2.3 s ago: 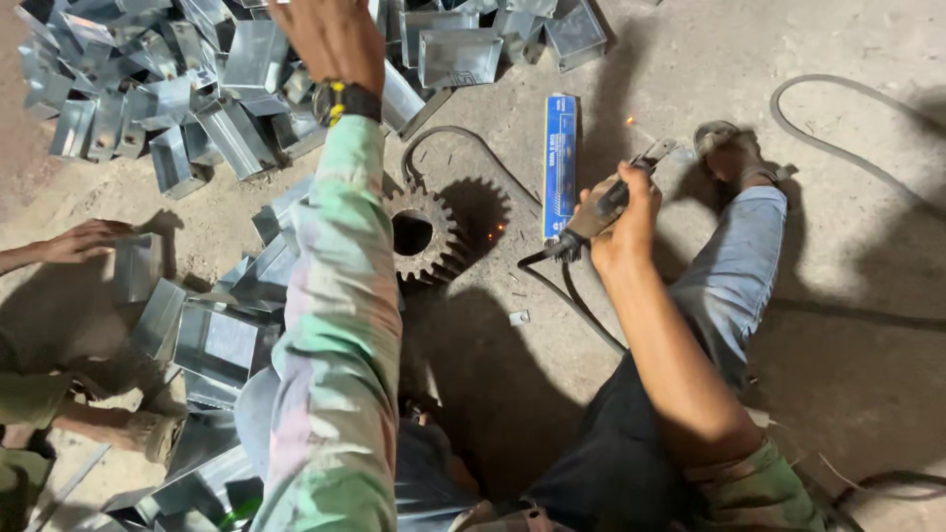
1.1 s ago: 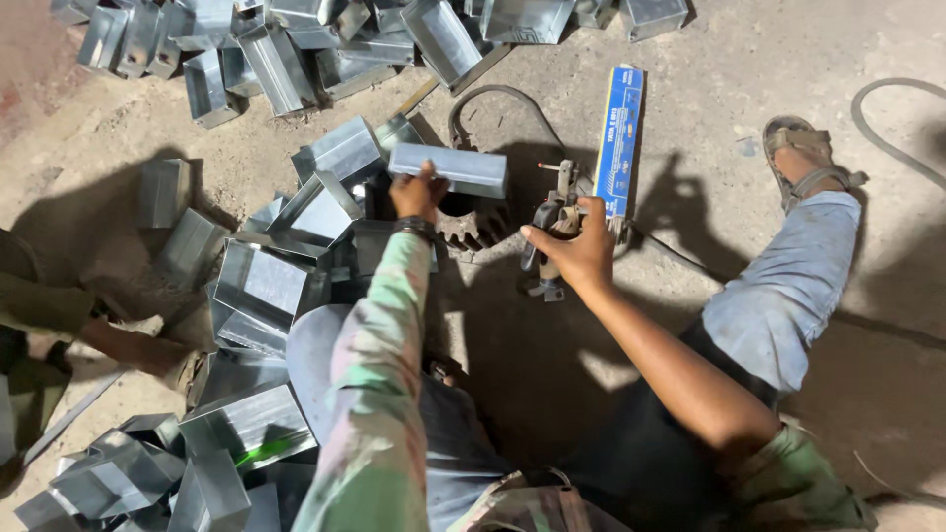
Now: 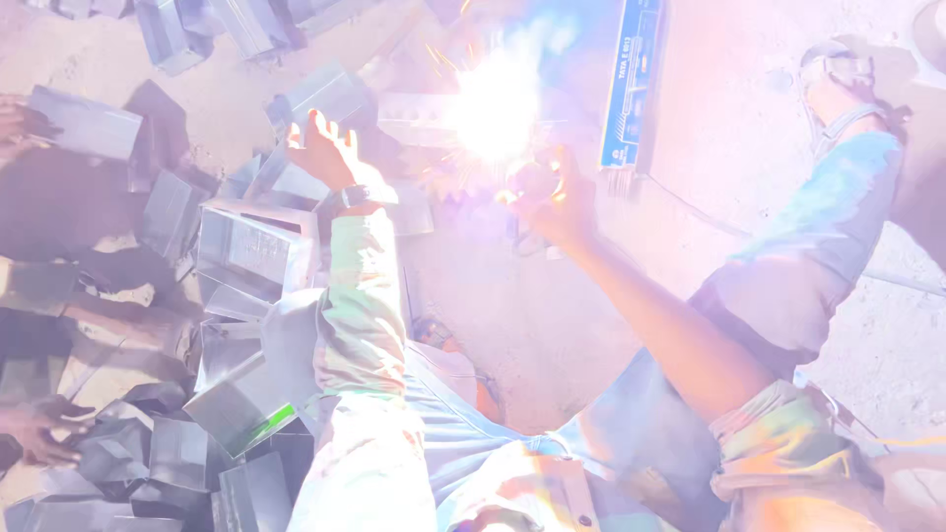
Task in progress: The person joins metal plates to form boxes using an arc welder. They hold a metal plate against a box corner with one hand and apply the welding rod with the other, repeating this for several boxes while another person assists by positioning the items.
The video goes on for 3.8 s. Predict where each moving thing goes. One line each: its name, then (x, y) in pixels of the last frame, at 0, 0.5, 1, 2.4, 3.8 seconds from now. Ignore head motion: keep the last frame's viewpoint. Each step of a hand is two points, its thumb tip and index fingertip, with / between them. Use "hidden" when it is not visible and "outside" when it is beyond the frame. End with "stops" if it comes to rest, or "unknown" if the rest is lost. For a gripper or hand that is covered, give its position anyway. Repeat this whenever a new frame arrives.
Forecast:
long galvanized metal box: (436, 115) (436, 115) (436, 115) (429, 123) (442, 156)
left hand: (315, 116)/(292, 125) (335, 119)/(314, 123) (347, 122)/(336, 125) (398, 124)/(383, 131) (450, 134)/(442, 113)
right hand: (503, 197)/(533, 154) (499, 198)/(530, 157) (498, 189)/(536, 154) (495, 191)/(528, 161) (494, 210)/(542, 176)

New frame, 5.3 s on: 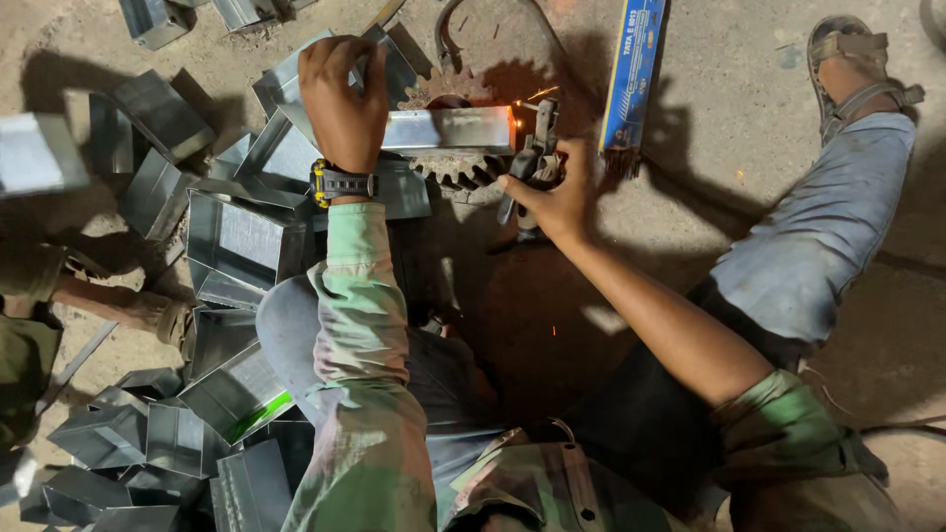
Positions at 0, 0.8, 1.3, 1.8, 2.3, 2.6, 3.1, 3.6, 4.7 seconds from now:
welding electrode holder with rod: (535, 160) (534, 167) (526, 168) (527, 162) (533, 174) (531, 166) (573, 155) (562, 149) (536, 163)
left hand: (379, 48)/(372, 51) (378, 48)/(370, 47) (377, 51)/(369, 51) (381, 47)/(374, 48) (384, 47)/(373, 43) (384, 47)/(373, 41) (439, 132)/(430, 83) (457, 169)/(458, 157) (432, 130)/(441, 119)
right hand: (506, 178)/(550, 150) (502, 186)/(536, 157) (500, 188)/(538, 157) (502, 186)/(539, 156) (504, 187)/(541, 155) (508, 183)/(540, 150) (574, 130)/(572, 141) (536, 168)/(578, 127) (512, 199)/(555, 139)

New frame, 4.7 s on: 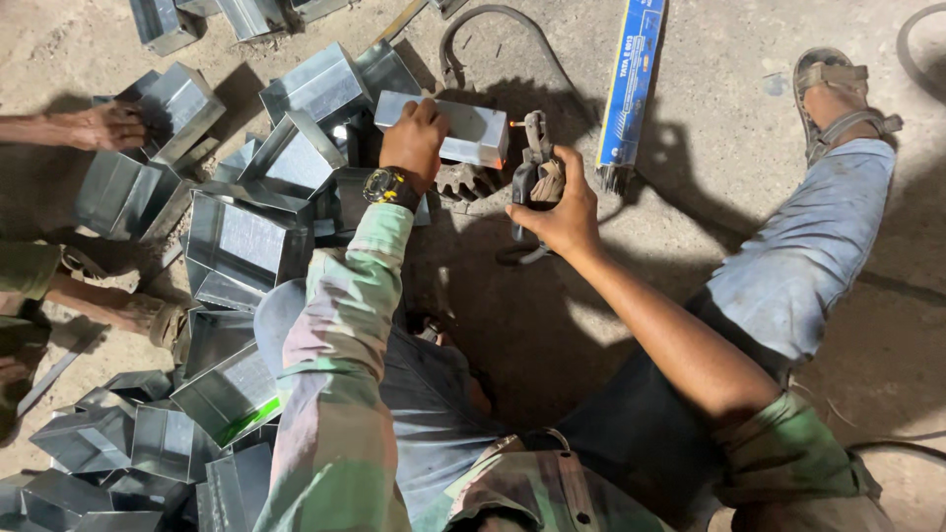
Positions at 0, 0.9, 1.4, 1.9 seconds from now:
left hand: (434, 140)/(442, 128) (332, 46)/(328, 45) (342, 49)/(336, 43) (349, 46)/(343, 48)

